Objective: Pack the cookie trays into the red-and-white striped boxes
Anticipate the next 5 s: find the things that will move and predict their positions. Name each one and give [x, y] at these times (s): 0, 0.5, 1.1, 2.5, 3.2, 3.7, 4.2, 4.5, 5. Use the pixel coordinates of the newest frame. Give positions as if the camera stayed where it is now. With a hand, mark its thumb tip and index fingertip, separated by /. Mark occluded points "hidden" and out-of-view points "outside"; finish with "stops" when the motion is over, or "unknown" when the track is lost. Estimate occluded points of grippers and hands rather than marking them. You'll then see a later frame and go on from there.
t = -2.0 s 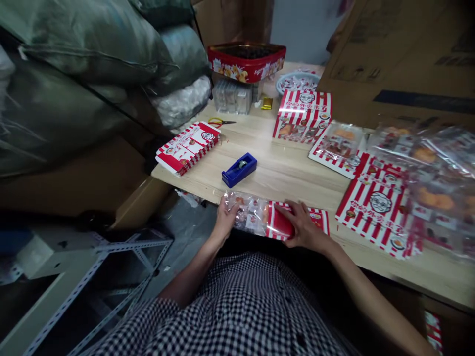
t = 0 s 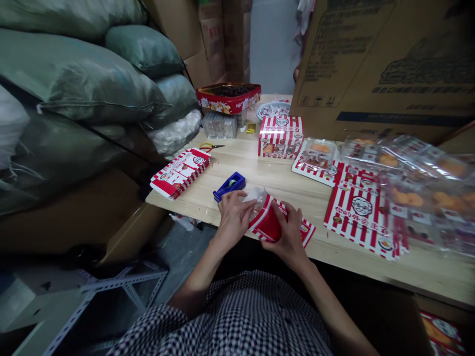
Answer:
red-and-white striped box: [281, 222] [288, 217] [299, 211] [288, 215] [289, 216] [284, 219] [271, 270] stops
clear plastic cookie tray: [256, 201] [273, 203] [299, 206] [291, 201] [294, 203] hidden hidden hidden hidden

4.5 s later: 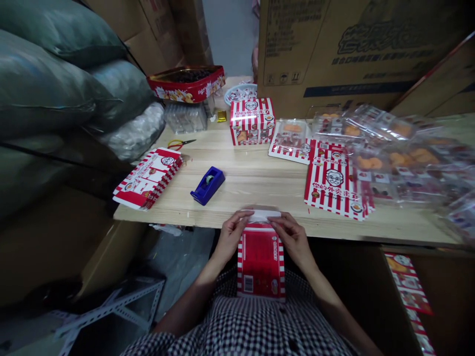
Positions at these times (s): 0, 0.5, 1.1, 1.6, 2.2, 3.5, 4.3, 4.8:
left hand: [250, 220]/[254, 215] [255, 222]/[253, 233] [250, 221]/[252, 228] [247, 219]/[246, 226] [248, 221]/[247, 228] [259, 219]/[265, 218] [261, 230]/[269, 222] [261, 228]/[268, 222]
right hand: [274, 224]/[270, 219] [276, 224]/[276, 230] [281, 228]/[282, 222] [279, 229]/[283, 219] [280, 228]/[279, 224] [276, 221]/[272, 218] [279, 226]/[275, 225] [283, 226]/[281, 223]

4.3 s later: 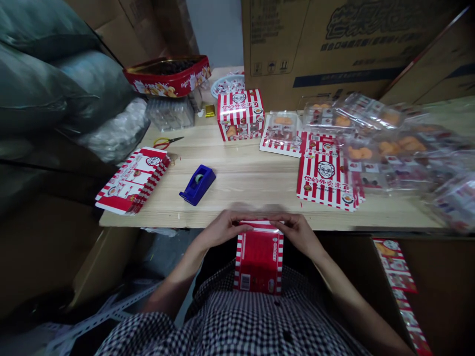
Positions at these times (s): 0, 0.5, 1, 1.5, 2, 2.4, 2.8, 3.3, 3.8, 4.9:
red-and-white striped box: [259, 257] [259, 257] [260, 257] [260, 259] [259, 252] [268, 208] [257, 209] [253, 213] [250, 212] [257, 211]
left hand: [252, 229]/[260, 220] [253, 227]/[260, 219] [253, 225]/[259, 219] [252, 226]/[259, 220] [243, 214]/[248, 207] [186, 189]/[184, 193] [189, 191]/[186, 195] [181, 202]/[182, 205] [231, 216]/[235, 212] [244, 208]/[230, 186]
right hand: [271, 223]/[267, 222] [275, 223]/[273, 220] [282, 232]/[273, 220] [280, 231]/[272, 224] [273, 225]/[267, 216] [291, 200]/[292, 188] [275, 208]/[272, 195] [267, 214]/[264, 206] [261, 222]/[254, 219] [265, 220]/[256, 211]

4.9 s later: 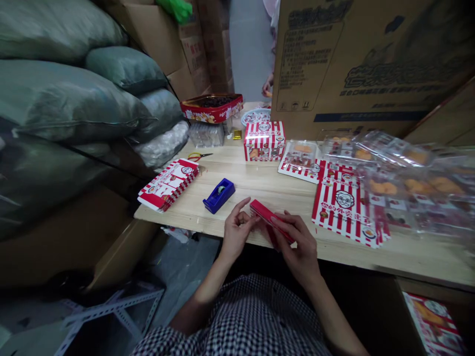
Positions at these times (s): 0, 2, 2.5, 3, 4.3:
red-and-white striped box: [168, 182] [168, 182] [172, 180] [232, 216] [267, 251]
left hand: [260, 218]/[249, 198] [227, 170]/[224, 165] [184, 182]/[176, 189] [212, 212]/[208, 194] [252, 223]/[249, 209]

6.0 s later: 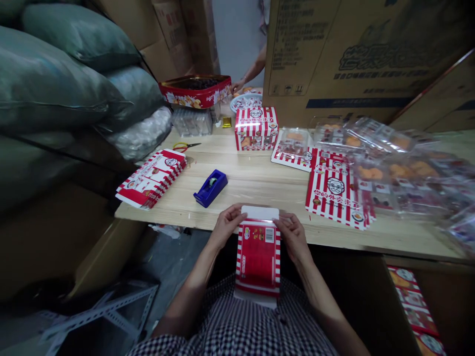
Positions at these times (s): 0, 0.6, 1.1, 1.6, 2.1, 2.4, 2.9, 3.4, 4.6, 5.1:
red-and-white striped box: [258, 254] [259, 254] [261, 258] [262, 260] [263, 258] [264, 260] [265, 262] [264, 267] [263, 232] [255, 230]
left hand: [247, 217]/[246, 208] [249, 218]/[251, 215] [254, 218]/[258, 212] [253, 220]/[260, 217] [258, 216]/[263, 216] [259, 219]/[261, 220] [259, 225]/[264, 225] [256, 237]/[264, 227] [202, 192]/[202, 195] [196, 202]/[196, 205]
right hand: [277, 221]/[279, 213] [274, 220]/[271, 216] [275, 220]/[269, 208] [274, 222]/[268, 219] [274, 218]/[268, 213] [274, 221]/[268, 216] [280, 228]/[269, 224] [280, 235]/[271, 228] [290, 221]/[291, 214] [292, 217]/[294, 208]

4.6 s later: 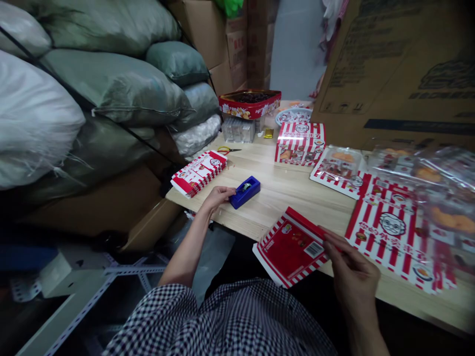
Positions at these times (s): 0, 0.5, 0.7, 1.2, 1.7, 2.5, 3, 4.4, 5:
red-and-white striped box: [293, 247] [287, 242] [314, 223] [297, 221] [296, 237] [287, 220] [291, 217] [293, 239] [290, 241]
clear plastic cookie tray: [450, 229] [450, 229] [450, 229] [450, 229] [450, 229] [450, 229] hidden [230, 232] [223, 231]
left hand: [237, 193]/[236, 195] [231, 201]/[229, 203] [232, 201]/[233, 202] [296, 220]/[276, 191] [294, 223]/[305, 214] [281, 208]/[280, 201] [280, 205]/[280, 196] [224, 218]/[226, 210] [222, 219]/[223, 211]
right hand: [326, 245]/[328, 238] [330, 241]/[333, 232] [341, 241]/[345, 234] [308, 242]/[303, 231] [320, 243]/[316, 233] [378, 218]/[382, 212] unknown

